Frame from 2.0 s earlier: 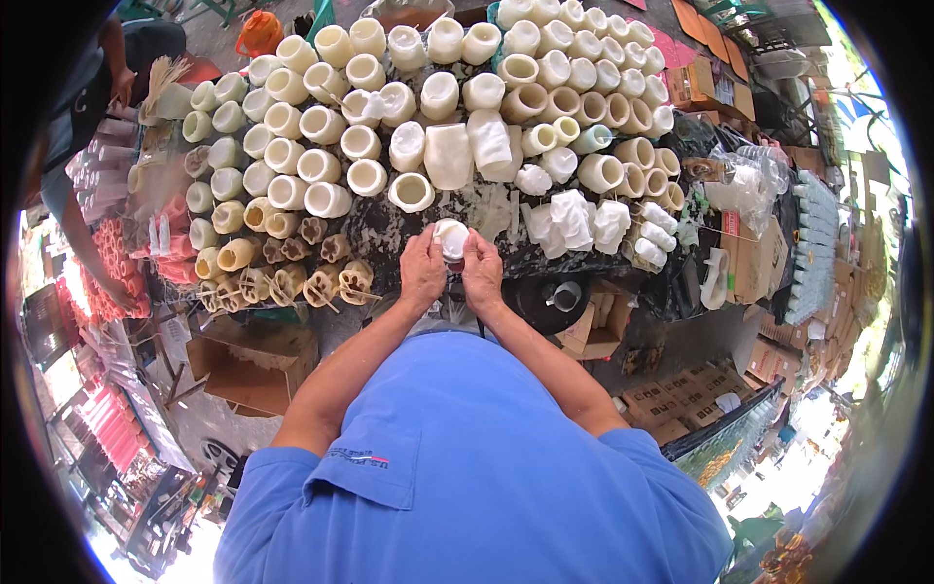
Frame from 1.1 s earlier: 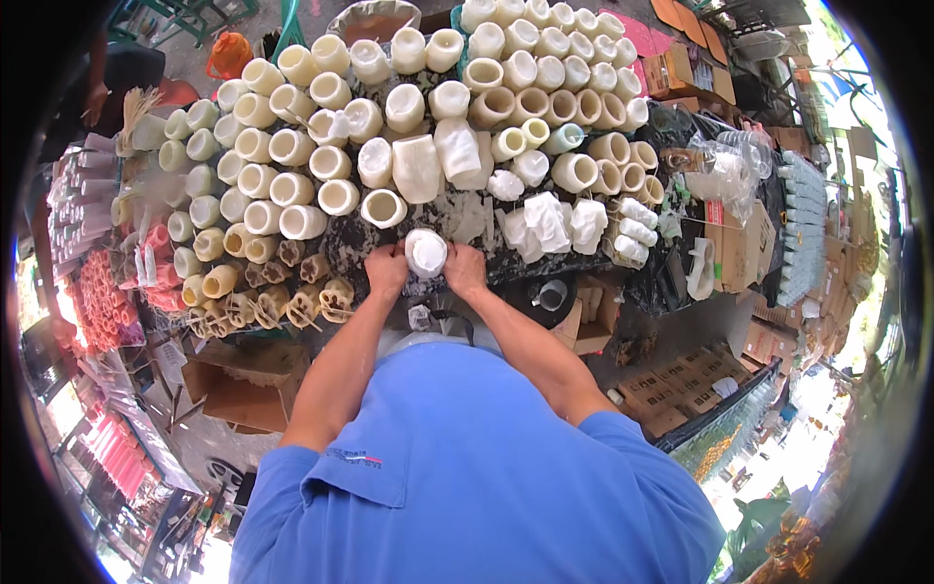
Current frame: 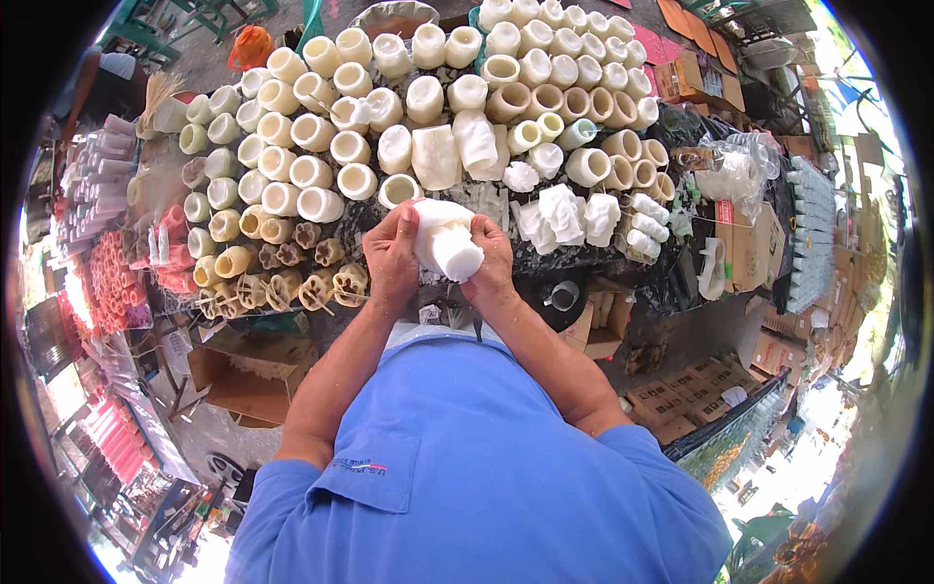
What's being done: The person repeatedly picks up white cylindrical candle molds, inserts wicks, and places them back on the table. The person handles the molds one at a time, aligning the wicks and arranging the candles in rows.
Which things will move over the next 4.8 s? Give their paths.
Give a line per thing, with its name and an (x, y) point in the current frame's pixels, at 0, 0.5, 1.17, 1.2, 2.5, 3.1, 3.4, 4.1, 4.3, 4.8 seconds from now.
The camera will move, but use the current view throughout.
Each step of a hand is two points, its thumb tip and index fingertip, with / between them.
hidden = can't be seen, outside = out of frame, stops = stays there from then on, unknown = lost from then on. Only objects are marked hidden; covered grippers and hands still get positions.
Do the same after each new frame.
white flexible candle mold: (436, 228) (433, 224) (441, 213) (438, 210) (451, 175) (449, 173) (444, 200) (405, 217) (360, 216) (381, 252)
white sculpted candle: (458, 255) (432, 260) (449, 237) (445, 233) (468, 190) (440, 209) (466, 241) (465, 258) (498, 264) (496, 225)
left hand: (405, 211)/(422, 205) (393, 211)/(428, 207) (409, 211)/(442, 204) (401, 209)/(439, 201) (411, 187)/(433, 170) (396, 155)/(428, 153) (392, 174)/(426, 176) (370, 181)/(394, 198) (319, 190)/(348, 194) (353, 227)/(376, 227)
right hand: (474, 214)/(455, 219) (467, 216)/(460, 217) (480, 208)/(465, 209) (479, 209)/(461, 207) (497, 192)/(482, 169) (498, 174)/(480, 164) (480, 191)/(457, 191) (477, 306)/(426, 246) (497, 310)/(470, 243) (479, 246)/(509, 214)

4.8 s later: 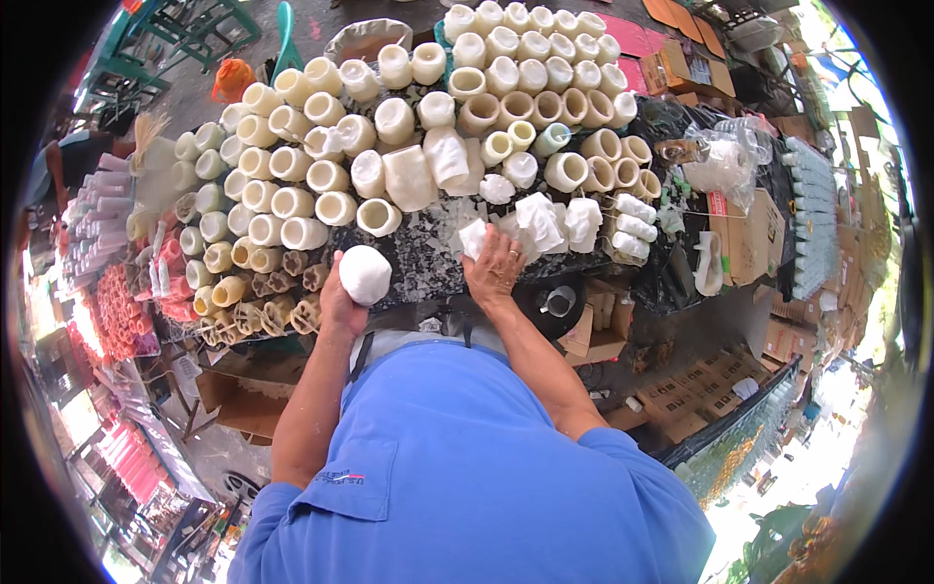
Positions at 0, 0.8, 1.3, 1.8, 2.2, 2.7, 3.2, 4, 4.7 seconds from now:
white flexible candle mold: (365, 274) (420, 278) (420, 269) (419, 271) (412, 270) (417, 261) (427, 273) (426, 268) (385, 281)
left hand: (336, 253)/(359, 250) (403, 251)/(405, 266) (408, 274)/(398, 264) (405, 272)/(396, 266) (400, 276)/(383, 274) (357, 259)/(389, 249) (364, 230)/(421, 237) (363, 234)/(424, 235) (376, 263)/(373, 260)
right hand: (463, 260)/(491, 226) (415, 279)/(419, 259) (431, 266)/(438, 254) (417, 284)/(423, 254) (412, 298)/(430, 244) (429, 248)/(431, 240) (433, 263)/(449, 250) (431, 268)/(442, 257) (443, 241)/(442, 252)

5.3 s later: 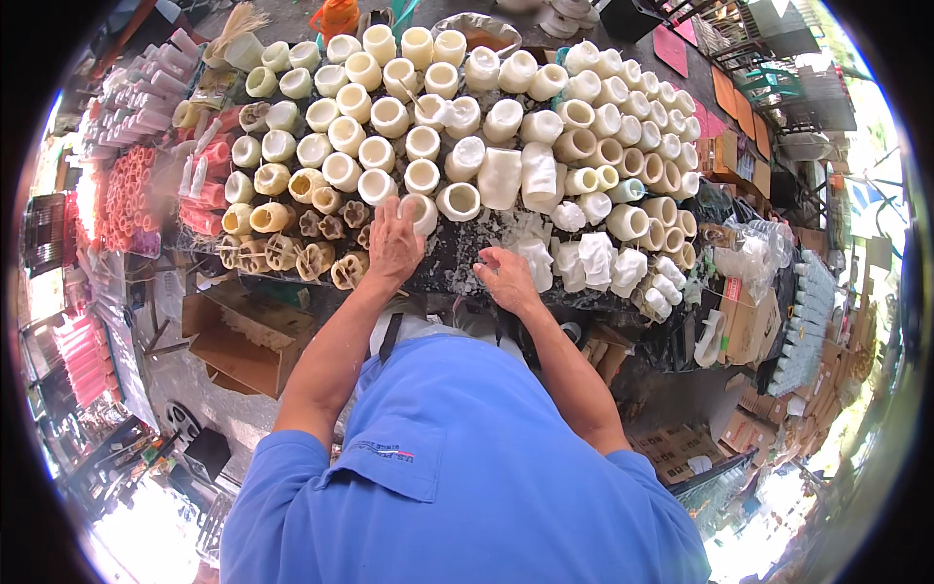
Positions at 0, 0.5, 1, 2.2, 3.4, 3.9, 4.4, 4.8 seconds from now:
white flexible candle mold: (464, 159) (464, 159) (465, 163) (512, 251) (477, 260) stops
left hand: (419, 238)/(412, 204) (416, 242)/(409, 225) (440, 261)/(432, 246) (492, 263)/(483, 212) (471, 259)/(463, 249) (485, 282)/(461, 244) (475, 268)/(460, 235) (461, 254)/(460, 238)
right hand: (478, 266)/(484, 255) (469, 212)/(483, 197) (459, 177)/(478, 147) (549, 238)/(520, 242) (493, 258)/(486, 254) (492, 257)/(485, 251) stops

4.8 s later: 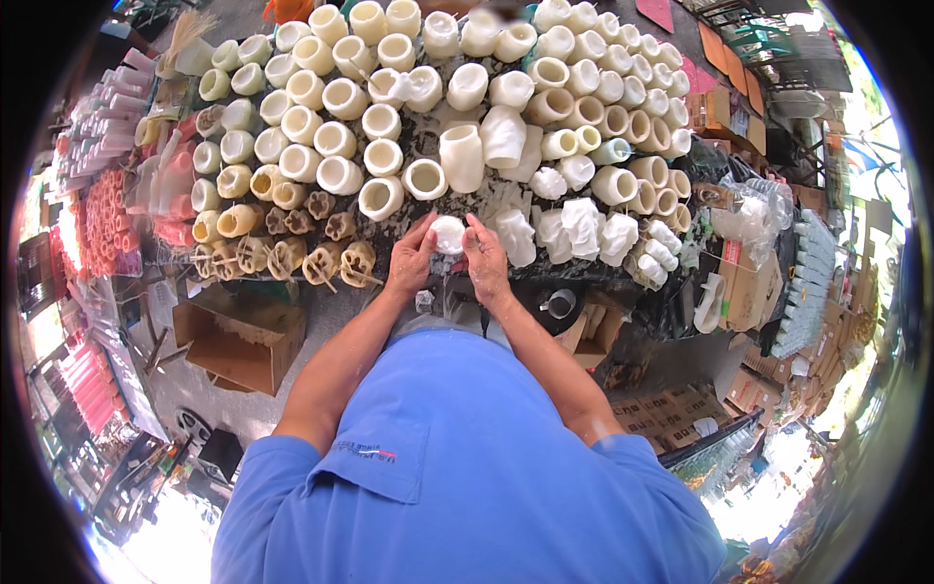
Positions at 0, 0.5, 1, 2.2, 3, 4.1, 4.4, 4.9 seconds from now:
white flexible candle mold: (448, 235) (449, 236) (449, 241) (450, 240) (451, 218) (471, 208) (471, 208) (451, 205)
white sculpted candle: hidden hidden hidden hidden (458, 250) (452, 253) (464, 269) (478, 271)
left hand: (435, 232)/(435, 215) (428, 229)/(430, 224) (422, 222)/(417, 228) (422, 226)/(421, 235) (418, 191)/(438, 200) (438, 195)/(468, 193) (436, 184)/(469, 190) (439, 165)/(444, 188)
right hand: (462, 233)/(461, 227) (470, 227)/(463, 230) (474, 235)/(468, 250) (471, 228)/(466, 235) (481, 219)/(467, 224) (505, 221)/(499, 197) (512, 206)/(488, 197) (471, 288)/(444, 229)

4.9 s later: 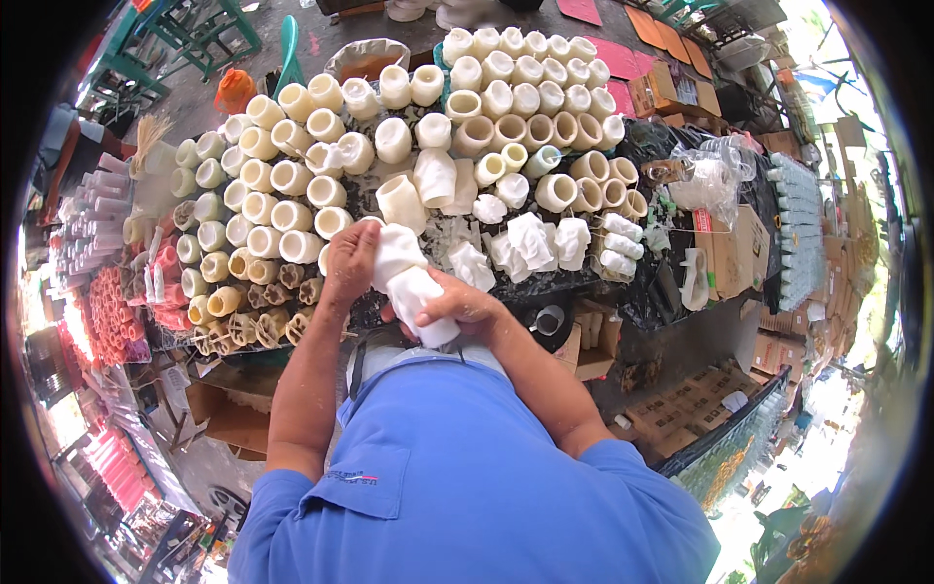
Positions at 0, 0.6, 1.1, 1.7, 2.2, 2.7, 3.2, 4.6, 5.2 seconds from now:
white flexible candle mold: (394, 253) (382, 264) (401, 278) (449, 272) (414, 279) (406, 267) (365, 185) (362, 195) (362, 195)
white sculpted candle: (423, 307) (483, 248) stops
cream wide candle mold: (400, 203) (400, 203) (400, 203) (400, 203) (400, 203) (400, 203) (410, 214) (407, 234) (407, 234)
left hand: (374, 220)/(386, 239) (349, 240)/(370, 242) (369, 251)/(392, 250) (449, 309)/(453, 269) (403, 279)/(396, 268) (388, 282)/(390, 249) (355, 185)/(348, 184) (376, 292)/(368, 281) (372, 292)/(363, 281)
right hand: (418, 324)/(391, 275) (471, 269)/(502, 233) (448, 274)/(460, 246) (446, 260)/(463, 266) (423, 275)/(436, 262) (419, 253)/(423, 235) (413, 213)/(412, 209) (349, 169)/(349, 139) (357, 159)/(350, 142)

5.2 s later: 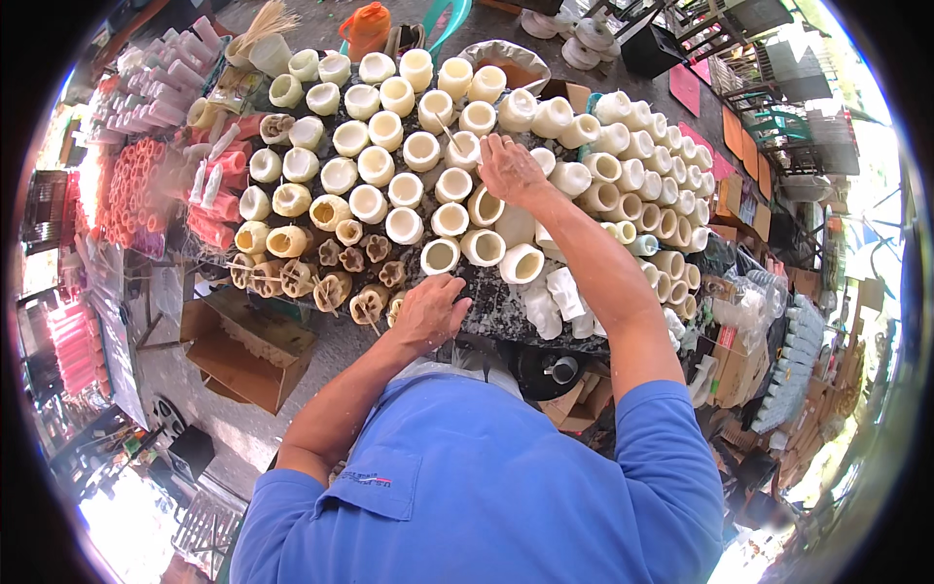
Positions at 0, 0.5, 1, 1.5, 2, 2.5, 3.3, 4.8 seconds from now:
left hand: (467, 304)/(459, 288) (460, 283)/(454, 268) (453, 279)/(447, 265) (445, 278)/(439, 266) (443, 283)/(436, 268) (445, 283)/(437, 269) (436, 287)/(430, 273) (434, 292)/(428, 278)
right hand: (488, 165)/(488, 145) (476, 159)/(487, 145) (477, 158)/(484, 142) (482, 171)/(480, 164) (494, 149)/(489, 136) (495, 150)/(494, 142) (479, 146)/(468, 140) (484, 165)/(483, 147)

